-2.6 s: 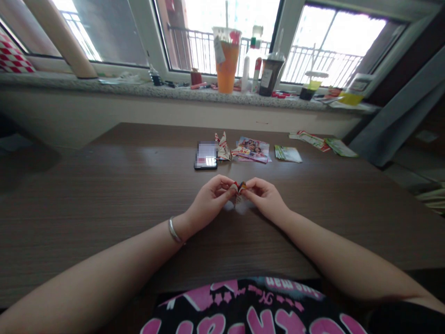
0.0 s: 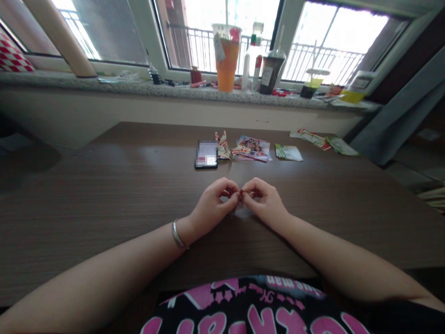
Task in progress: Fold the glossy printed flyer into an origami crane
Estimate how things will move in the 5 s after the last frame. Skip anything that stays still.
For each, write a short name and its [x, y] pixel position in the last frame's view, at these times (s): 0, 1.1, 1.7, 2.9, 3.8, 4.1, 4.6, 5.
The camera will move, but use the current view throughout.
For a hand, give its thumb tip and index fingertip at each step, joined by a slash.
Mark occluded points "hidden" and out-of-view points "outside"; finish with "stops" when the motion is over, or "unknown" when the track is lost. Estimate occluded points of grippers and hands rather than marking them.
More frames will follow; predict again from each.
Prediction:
folded glossy printed flyer: [241, 196] [239, 200] [241, 196] [236, 185] [235, 177] [237, 181] [238, 186] [240, 193]
left hand: [239, 195]/[237, 197] [241, 192]/[236, 191] [241, 198]/[242, 186] [237, 187]/[232, 179] [233, 183]/[230, 171] [235, 186]/[233, 177] [233, 187]/[235, 180] [238, 193]/[240, 192]
right hand: [241, 196]/[244, 198] [238, 190]/[243, 191] [240, 186]/[246, 187] [239, 190]/[245, 188] [241, 191]/[247, 185] [243, 193]/[240, 186] [247, 188]/[244, 189] [247, 190]/[242, 190]

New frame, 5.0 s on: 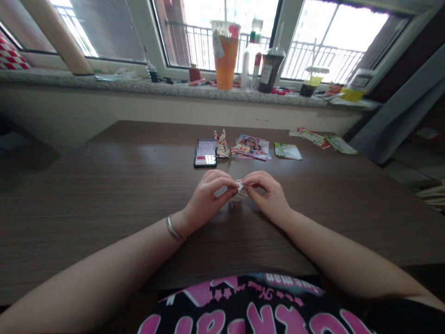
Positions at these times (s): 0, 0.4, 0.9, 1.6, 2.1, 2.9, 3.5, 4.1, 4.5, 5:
folded glossy printed flyer: [238, 190] [239, 198] [240, 209] [237, 192] [240, 193] [238, 202] [236, 192] [234, 187] stops
left hand: [237, 190]/[239, 189] [239, 195]/[238, 195] [239, 196]/[239, 199] [236, 194]/[236, 196] [236, 195]/[239, 198] [239, 192]/[241, 192] [241, 196]/[243, 189] [240, 190]/[236, 186] [241, 190]/[234, 190] [238, 188]/[234, 182]
right hand: [246, 187]/[241, 187] [244, 193]/[241, 194] [243, 195]/[242, 196] [243, 197]/[244, 197] [244, 197]/[243, 199] [243, 191]/[243, 192] [245, 189]/[245, 192] [241, 189]/[243, 187] stops

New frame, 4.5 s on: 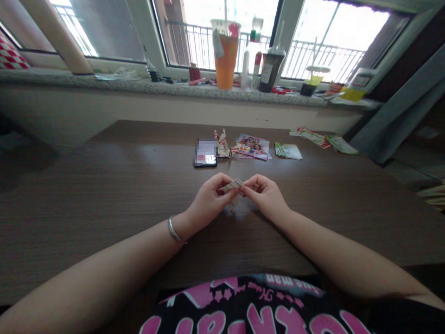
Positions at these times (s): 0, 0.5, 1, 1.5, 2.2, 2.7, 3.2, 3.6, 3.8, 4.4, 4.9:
folded glossy printed flyer: [234, 188] [234, 188] [232, 195] [234, 196] [235, 200] [234, 193] [235, 193] [235, 194] [237, 197] stops
left hand: [241, 191]/[234, 190] [238, 188]/[235, 183] [231, 183]/[229, 184] [236, 187]/[236, 186] [236, 186]/[233, 189] [231, 185]/[233, 178] [231, 192]/[226, 192] [232, 196]/[231, 192] [233, 198]/[235, 190] [229, 207]/[236, 190] [230, 206]/[236, 188]
right hand: [239, 188]/[245, 189] [239, 190]/[243, 187] [235, 197]/[239, 192] [238, 190]/[241, 191] [237, 189]/[242, 190] [238, 189]/[238, 189] [241, 187]/[247, 180] [242, 191]/[241, 190] [242, 190]/[239, 190] [240, 197]/[235, 189] [238, 196]/[232, 186]

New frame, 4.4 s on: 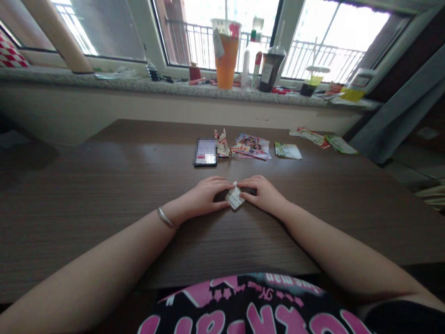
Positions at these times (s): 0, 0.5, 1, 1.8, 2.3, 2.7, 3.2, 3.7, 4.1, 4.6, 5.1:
left hand: [229, 205]/[236, 188] [230, 204]/[236, 186] [230, 205]/[233, 178] [231, 206]/[233, 194] [227, 203]/[230, 197] [222, 203]/[225, 201] [218, 201]/[227, 200] [228, 209]/[236, 200] [220, 213]/[231, 204] [221, 199]/[227, 200] [225, 203]/[233, 200]
right hand: [240, 195]/[235, 187] [238, 195]/[232, 185] [239, 195]/[233, 184] [235, 196]/[230, 187] [234, 195]/[230, 184] [234, 194]/[229, 185] [231, 197]/[230, 186] [235, 189]/[231, 185] [231, 198]/[229, 185] [232, 203]/[229, 183] [237, 191]/[229, 182]

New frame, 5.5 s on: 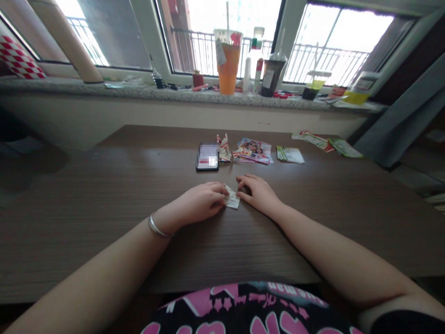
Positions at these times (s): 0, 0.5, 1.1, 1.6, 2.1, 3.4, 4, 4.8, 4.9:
left hand: [222, 205]/[226, 209] [223, 199]/[229, 195] [223, 198]/[223, 200] [224, 197]/[221, 201] [226, 197]/[231, 194] [226, 197]/[225, 198] [218, 196]/[216, 199] [224, 198]/[229, 202] [224, 199]/[230, 203]
right hand: [238, 195]/[238, 190] [232, 201]/[233, 194] [240, 197]/[241, 199] [243, 198]/[246, 200] [245, 197]/[247, 196] [243, 197]/[243, 198] [247, 197]/[248, 199] stops

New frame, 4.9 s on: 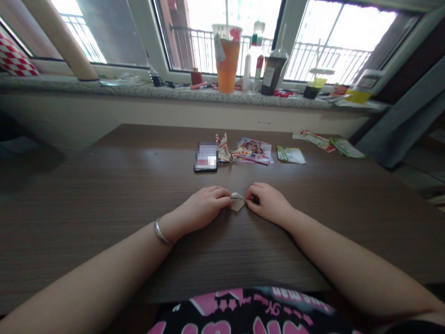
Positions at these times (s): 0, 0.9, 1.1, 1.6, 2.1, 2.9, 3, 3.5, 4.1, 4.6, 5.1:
left hand: [224, 204]/[231, 207] [229, 206]/[231, 204] [228, 207]/[233, 202] [229, 203]/[229, 202] [226, 205]/[231, 206] [220, 205]/[226, 209] [219, 205]/[225, 208] [214, 203]/[215, 206] [211, 199]/[211, 203] [213, 197]/[214, 193] [219, 199]/[227, 181]

